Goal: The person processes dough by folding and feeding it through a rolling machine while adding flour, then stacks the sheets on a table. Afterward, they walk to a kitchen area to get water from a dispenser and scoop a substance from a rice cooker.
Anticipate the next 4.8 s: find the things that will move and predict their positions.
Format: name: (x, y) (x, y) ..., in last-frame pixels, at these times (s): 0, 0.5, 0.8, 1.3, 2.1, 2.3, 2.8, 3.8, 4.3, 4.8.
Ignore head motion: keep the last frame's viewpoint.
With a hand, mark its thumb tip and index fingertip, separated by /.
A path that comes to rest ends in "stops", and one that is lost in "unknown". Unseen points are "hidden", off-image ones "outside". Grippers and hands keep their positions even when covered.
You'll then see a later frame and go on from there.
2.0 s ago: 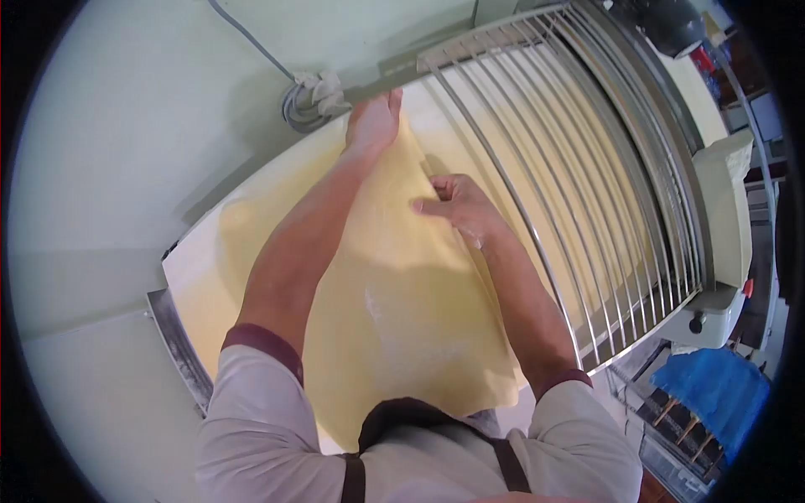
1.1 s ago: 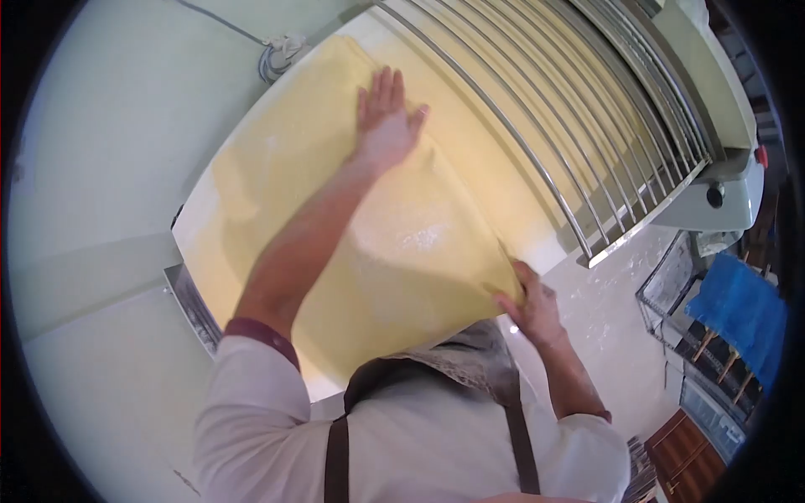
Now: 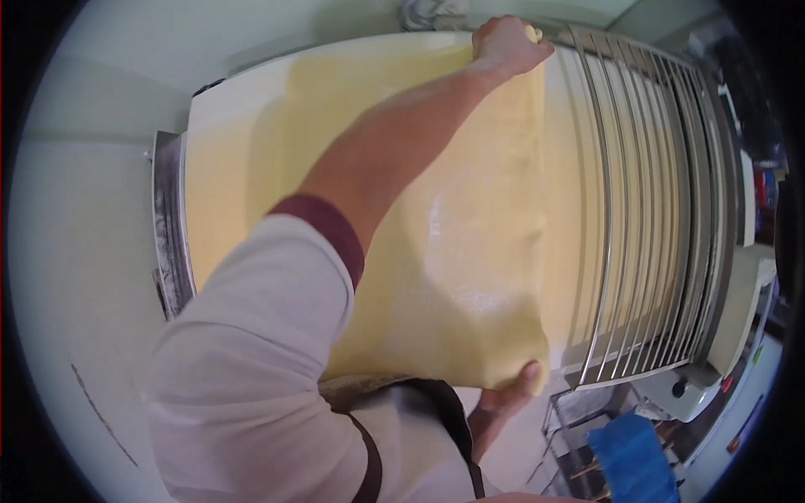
pale yellow dough sheet: (409, 220) (401, 36) (358, 236) (395, 217) (402, 214) (411, 220) (411, 222) (403, 231) (395, 214) (406, 202)
right hand: (540, 368)/(538, 341) (680, 423)/(711, 382) (541, 386)/(549, 359) (540, 300)/(569, 291) (553, 148)/(553, 154) (557, 96)/(555, 106) (757, 287)/(766, 272) unknown

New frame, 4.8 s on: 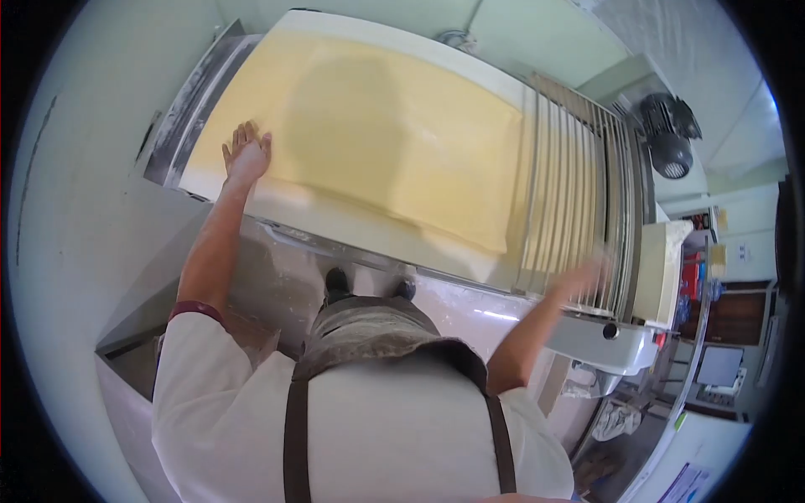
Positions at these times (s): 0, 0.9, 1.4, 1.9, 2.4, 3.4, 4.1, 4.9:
pale yellow dough sheet: (396, 141) (500, 150) (500, 150) (500, 150) (500, 150) (500, 150) (500, 150) (620, 260)
gray dough sheeter adjustment lever: hidden (579, 377) (587, 359) (589, 359) (577, 375) (587, 368) (582, 364) (561, 395)
left hand: (272, 136)/(249, 122) (522, 369)/(524, 356) (596, 387)/(587, 383) (603, 385)/(594, 377) (597, 385)/(591, 382) (603, 383)/(594, 382) (593, 381)/(584, 379) (578, 390)/(570, 386)
right hand: (591, 282)/(603, 278) (647, 325)/(640, 319) (656, 327)/(647, 314) (655, 342)/(653, 328) (659, 350)/(663, 341) (609, 359)/(604, 343) (623, 375)/(623, 360) (638, 292)/(640, 278)

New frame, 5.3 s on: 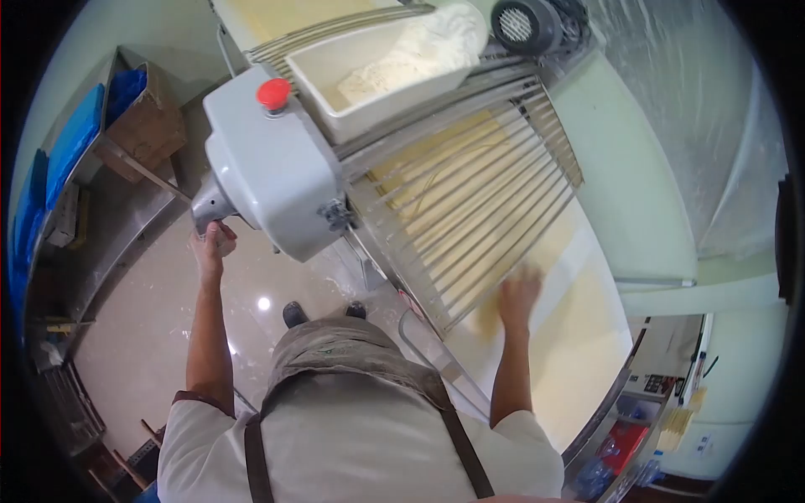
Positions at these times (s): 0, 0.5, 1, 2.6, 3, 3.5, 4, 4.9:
gray dough sheeter adjustment lever: (208, 209) (224, 204) (226, 205) (211, 224) stops
left hand: (212, 221)/(222, 224) (220, 229)/(226, 227) (220, 227)/(215, 222) (260, 65)/(262, 59) (233, 59)/(241, 50) (224, 55)/(228, 48) (221, 52)/(222, 48) (206, 56)/(204, 59)
right hand: (504, 283)/(522, 267) (364, 180)/(353, 168) (364, 178)/(350, 163) (618, 412)/(617, 408) (619, 417)/(622, 410) (608, 405)/(611, 399) (577, 385)/(587, 379) (586, 315)/(598, 322)

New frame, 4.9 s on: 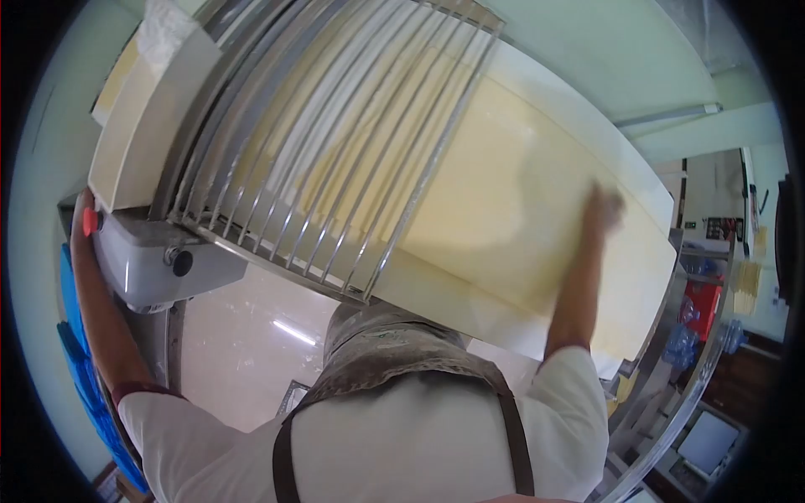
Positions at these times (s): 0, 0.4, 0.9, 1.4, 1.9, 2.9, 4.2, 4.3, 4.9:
pale yellow dough sheet: (497, 201) (557, 236) (541, 259) (487, 268) (486, 267) (520, 210) (422, 163) (410, 167) (363, 170)
gray dough sheeter adjustment lever: (148, 308) (148, 308) (148, 308) (140, 294) (155, 282) (149, 297) stops
left hand: (92, 182)/(96, 181) (93, 185)/(97, 185) (96, 178)/(101, 175) (130, 294)/(142, 277) (162, 297)/(158, 294) (101, 185)/(103, 170) (92, 201)/(94, 187) (96, 198)/(96, 183) (102, 189)/(104, 175)
right hand: (590, 186)/(611, 188) (420, 272)/(423, 258) (438, 284)/(434, 264) (434, 270)/(451, 244) (420, 246)/(431, 224) (595, 258)/(618, 263) (573, 187)/(572, 184) (552, 189)/(560, 178) (453, 243)/(458, 216)

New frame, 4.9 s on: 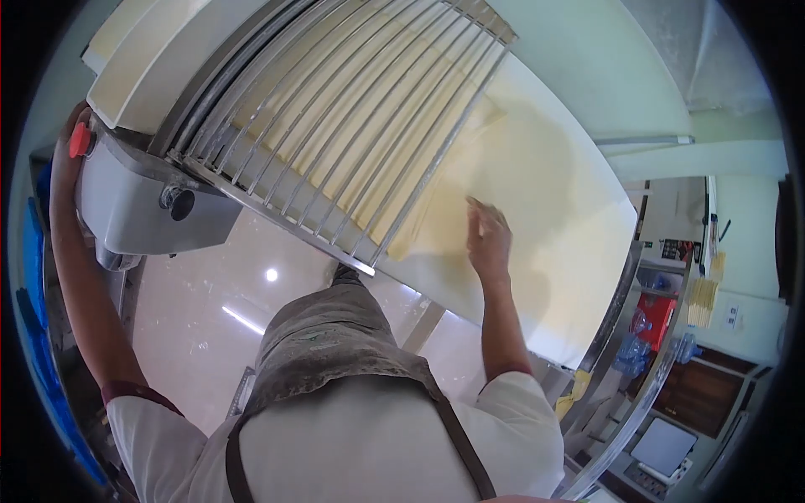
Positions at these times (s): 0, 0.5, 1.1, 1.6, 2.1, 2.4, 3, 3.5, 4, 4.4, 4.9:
pale yellow dough sheet: (371, 138) (337, 123) (179, 7) stops
gray dough sheeter adjustment lever: (116, 260) (116, 260) (116, 260) (111, 246) (120, 240) (119, 239) (122, 238) (123, 235) (124, 235) (133, 232) (147, 251)
left hand: (86, 113)/(91, 100) (82, 118)/(87, 109) (84, 111)/(88, 104) (123, 270)/(123, 253) (126, 254)/(121, 252) (126, 257)/(120, 251) (127, 254)/(120, 251) (127, 253)/(120, 248) (126, 255)/(121, 250) (126, 259)/(121, 248) (86, 145)/(90, 132)
right hand: (451, 219)/(458, 195) (424, 107)/(436, 73) (435, 138)/(462, 114) (174, 151)/(165, 151) (154, 157)/(150, 157) (116, 169)/(139, 132) (61, 210)/(50, 171) (69, 222)/(75, 171) (137, 182)/(155, 146) (141, 33)/(153, 10) (172, 77)/(195, 69)

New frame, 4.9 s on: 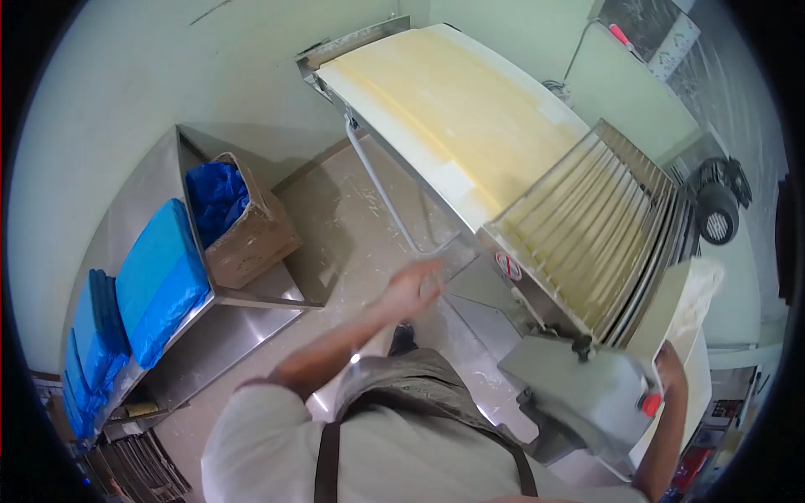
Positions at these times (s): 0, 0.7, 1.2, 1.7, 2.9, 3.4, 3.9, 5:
pale yellow dough sheet: (472, 119) (449, 109) (442, 113) (470, 99) (538, 152) (567, 171) (603, 206) (682, 423)
gray dough sheeter adjustment lever: (551, 443) hidden hidden hidden hidden hidden hidden (528, 440)
left hand: (441, 288)/(439, 266) (437, 84)/(439, 67) (423, 42)/(429, 31) (391, 73)/(395, 79) (540, 111)/(543, 113) (550, 144)/(564, 131) (510, 253)/(520, 268) (521, 456)/(525, 442)
right hand: (649, 350)/(648, 341) (481, 151)/(484, 146) (479, 106)/(485, 108) (427, 122)/(419, 123) (466, 142)/(474, 152) (482, 197)/(487, 205) (594, 207)/(597, 204) (599, 436)/(616, 412)

